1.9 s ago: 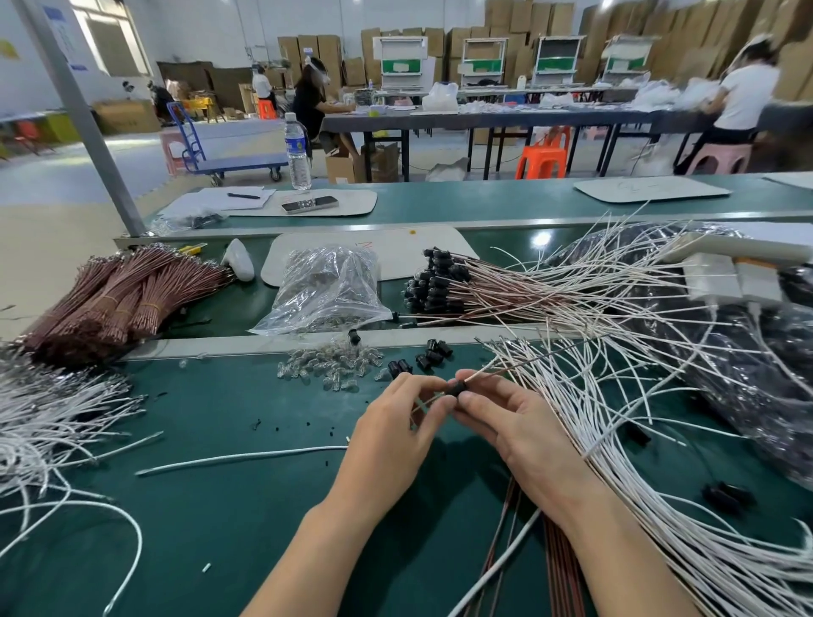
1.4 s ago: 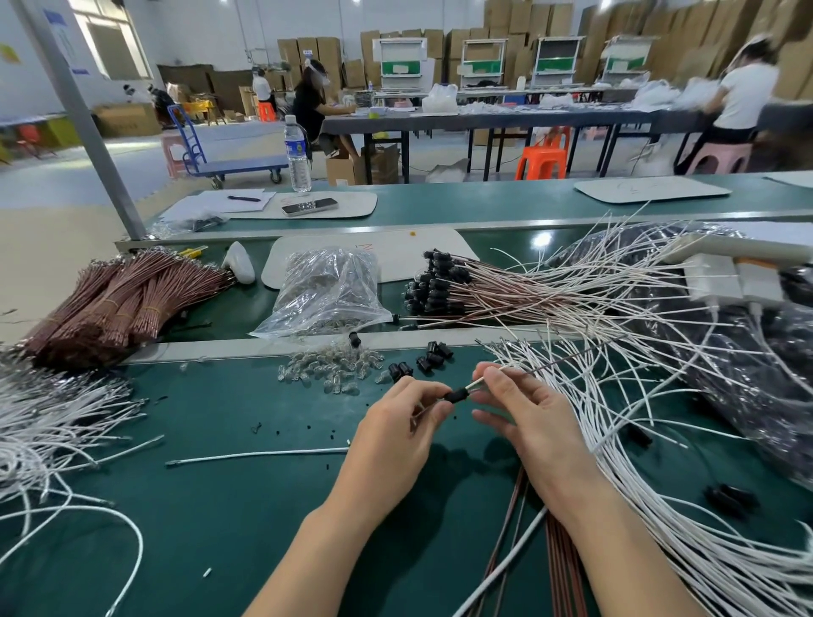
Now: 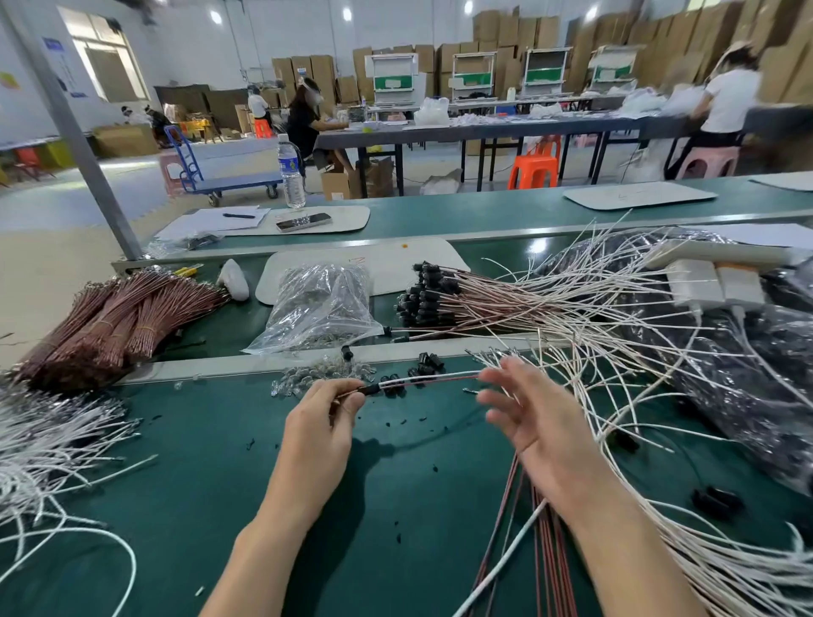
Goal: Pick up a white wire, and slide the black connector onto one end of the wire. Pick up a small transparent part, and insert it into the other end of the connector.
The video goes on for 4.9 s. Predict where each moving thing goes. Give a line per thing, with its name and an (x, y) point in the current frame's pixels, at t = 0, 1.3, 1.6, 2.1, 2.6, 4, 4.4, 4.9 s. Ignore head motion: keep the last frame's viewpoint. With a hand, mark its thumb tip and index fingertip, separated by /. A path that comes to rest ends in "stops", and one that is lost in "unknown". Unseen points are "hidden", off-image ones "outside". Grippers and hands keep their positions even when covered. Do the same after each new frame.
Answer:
black connector: (370, 389) (430, 415) (431, 414) (424, 420) (435, 408) (449, 411) stops
white wire: (426, 377) (496, 400) (495, 402) (495, 404) (500, 398) stops
left hand: (358, 396)/(366, 389) (394, 422)/(396, 418) (391, 429)/(396, 424) (399, 423)/(405, 438) (387, 417)/(395, 434) (399, 425)/(404, 441) stops
right hand: (512, 362)/(490, 366) (412, 419)/(407, 406) (414, 419)/(409, 402) (403, 432)/(404, 418) (416, 417)/(414, 406) (409, 425)/(412, 390) (409, 426)/(410, 398) (410, 429)/(412, 402)

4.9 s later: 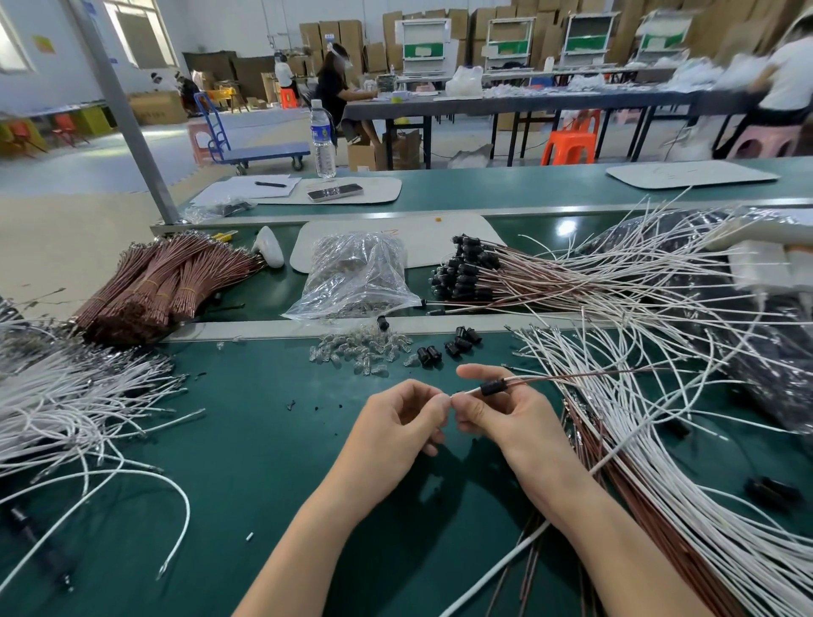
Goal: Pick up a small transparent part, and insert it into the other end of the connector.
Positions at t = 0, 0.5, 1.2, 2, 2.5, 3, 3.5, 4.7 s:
left hand: (445, 398)/(448, 411) (443, 395)/(449, 410) (362, 353)/(372, 348) (448, 394)/(457, 382) (449, 394)/(460, 384) (446, 397)/(458, 379) (440, 403)/(454, 385) (453, 407)/(453, 393)
right hand: (452, 399)/(455, 373) (455, 397)/(458, 371) (475, 389)/(469, 366) (475, 387)/(473, 370) (474, 386)/(472, 374) (472, 387)/(470, 374) (464, 392)/(464, 379) (469, 399)/(464, 383)

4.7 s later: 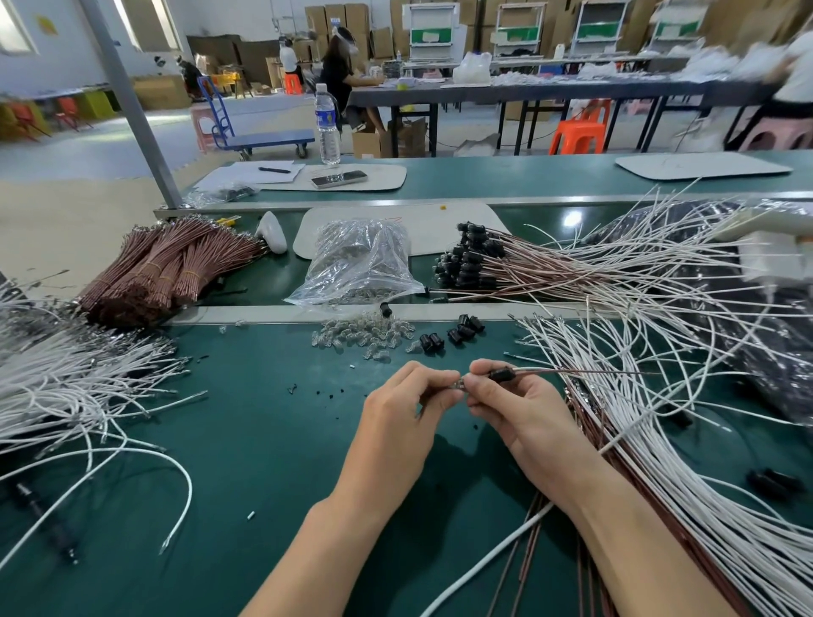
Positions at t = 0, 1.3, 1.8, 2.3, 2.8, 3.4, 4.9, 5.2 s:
black connector: (500, 374) (467, 374) (461, 367) (437, 381) (433, 384) (427, 381) (355, 302) (453, 184)
white wire: (556, 371) (542, 360) (543, 365) (537, 375) (532, 373) (529, 374) (485, 279) (555, 166)
brown wire: (569, 370) (558, 356) (559, 369) (554, 375) (549, 372) (545, 373) (489, 278) (558, 164)
left hand: (456, 392)/(456, 378) (454, 386)/(458, 371) (449, 377)/(452, 363) (463, 378)/(441, 396) (455, 378)/(439, 399) (449, 377)/(428, 400) (343, 297)/(357, 300) (441, 182)/(450, 189)
right hand: (472, 384)/(467, 369) (482, 363)/(460, 354) (481, 362)/(467, 348) (467, 370)/(457, 361) (473, 373)/(458, 371) (474, 371)/(457, 370) (574, 269)/(554, 257) (644, 147)/(625, 154)

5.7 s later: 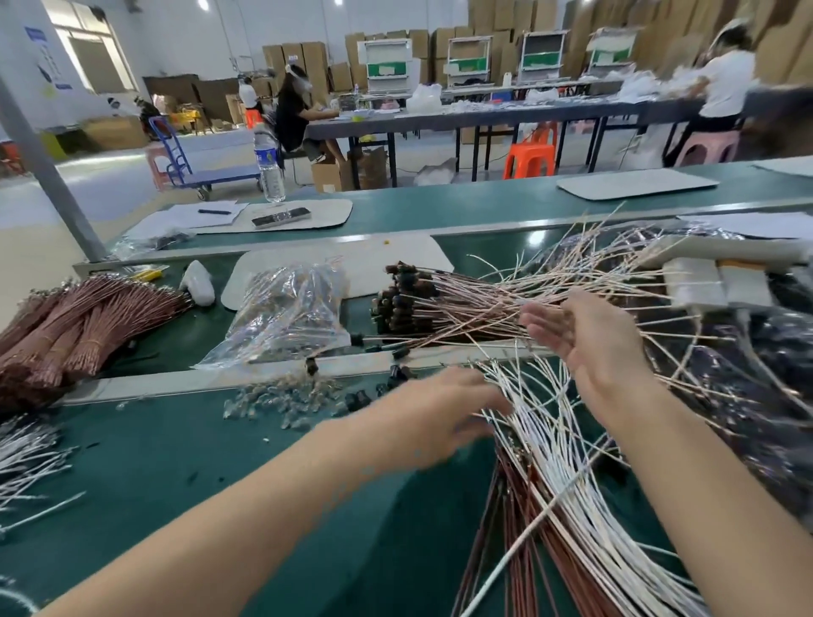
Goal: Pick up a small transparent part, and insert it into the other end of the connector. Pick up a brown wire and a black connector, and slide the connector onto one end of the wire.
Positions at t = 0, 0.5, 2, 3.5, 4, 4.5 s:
white wire: hidden hidden (254, 440) (255, 470) stops
black connector: hidden hidden (385, 384) (457, 398) (451, 398) (446, 403)
left hand: (492, 420)/(513, 406) (485, 416)/(499, 416) (372, 425)/(379, 404) (383, 422)/(379, 426) stops
right hand: (561, 310)/(547, 296) (564, 374)/(561, 344) (377, 379)/(380, 367) (462, 405)/(459, 382) (456, 408)/(455, 380) (448, 417)/(444, 383)

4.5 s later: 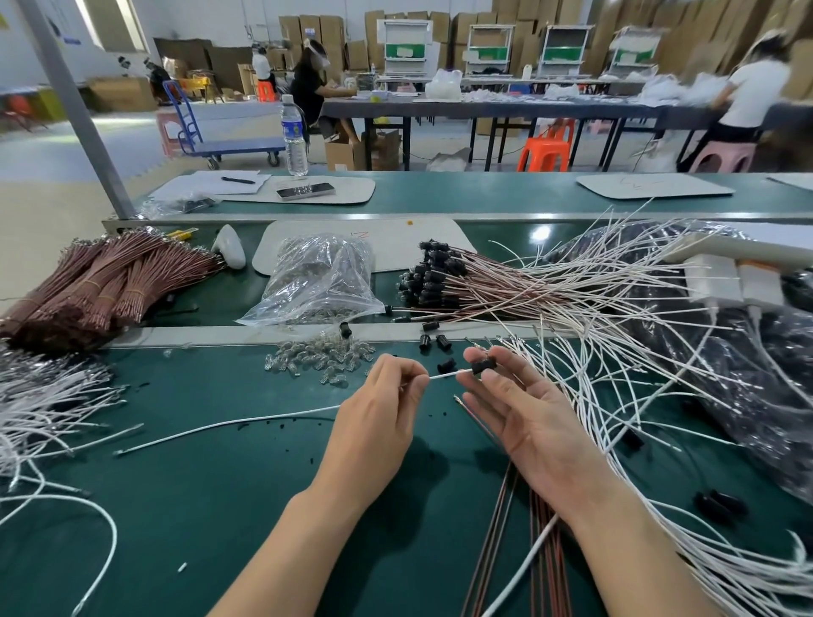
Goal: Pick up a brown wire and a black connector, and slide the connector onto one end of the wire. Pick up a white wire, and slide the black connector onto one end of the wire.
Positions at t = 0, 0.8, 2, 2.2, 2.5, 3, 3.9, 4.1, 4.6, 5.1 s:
white wire: (305, 412) (327, 421) (452, 364) (492, 384) (583, 363) (625, 372) (579, 367) (578, 366) (584, 367) (574, 371)
black connector: (484, 365) (449, 382) (419, 370) (447, 390) (538, 354) (573, 357) (514, 358) (513, 358) (510, 359) (497, 362)
left hand: (425, 381)/(422, 386) (443, 390)/(438, 379) (407, 375)/(411, 372) (439, 394)/(444, 382) (429, 389)/(431, 380) (507, 432)/(521, 422) (372, 393)/(377, 390) (370, 389)/(374, 386) (368, 391)/(372, 389) (370, 388)/(374, 395)
right hand: (487, 377)/(483, 349) (480, 370)/(467, 363) (488, 365)/(466, 358) (452, 388)/(441, 373) (550, 355)/(536, 343) (588, 355)/(577, 345) (527, 354)/(507, 343) (525, 355)/(507, 343) (521, 353)/(503, 340) (508, 358)/(493, 345)

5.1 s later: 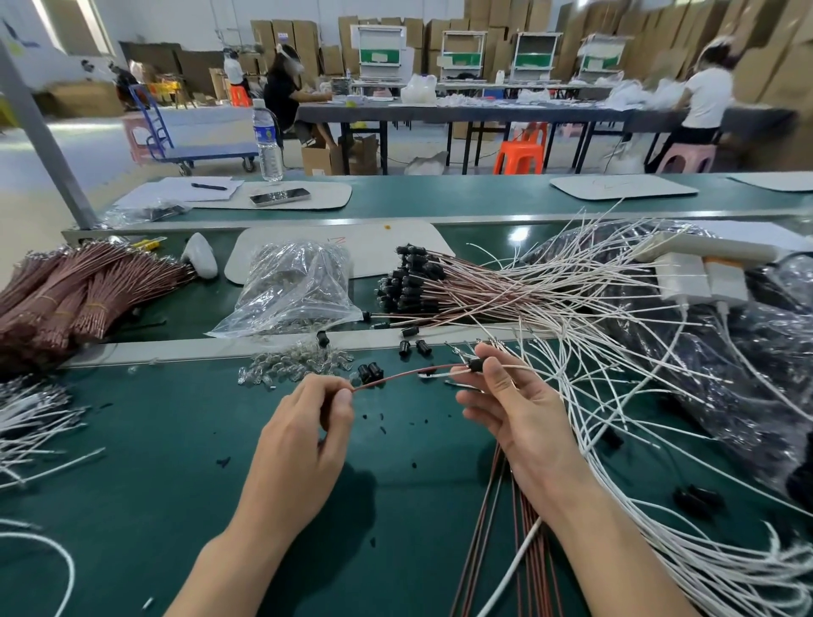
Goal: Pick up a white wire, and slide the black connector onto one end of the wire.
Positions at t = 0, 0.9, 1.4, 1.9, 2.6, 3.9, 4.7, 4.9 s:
white wire: (553, 371) (543, 376) (542, 380) (503, 395) (520, 375) (483, 383) (498, 378) (496, 380)
black connector: (476, 365) (469, 364) (462, 373) (414, 403) (458, 375) (431, 393) (449, 396) (449, 396)
brown wire: (400, 374) (397, 366) (389, 381) (439, 395) (475, 369) (480, 381) (491, 374) (490, 376)
left hand: (346, 397)/(351, 405) (348, 392)/(353, 399) (351, 394)/(351, 388) (380, 406)/(384, 402) (353, 406)/(356, 400) (367, 403)/(372, 413) (390, 414)/(395, 429) (396, 422)/(401, 434)
right hand: (487, 361)/(471, 349) (478, 363)/(461, 351) (471, 373)/(453, 359) (418, 395)/(409, 380) (470, 371)/(453, 358) (444, 378)/(422, 374) (416, 410)/(415, 385) (413, 413)/(415, 389)

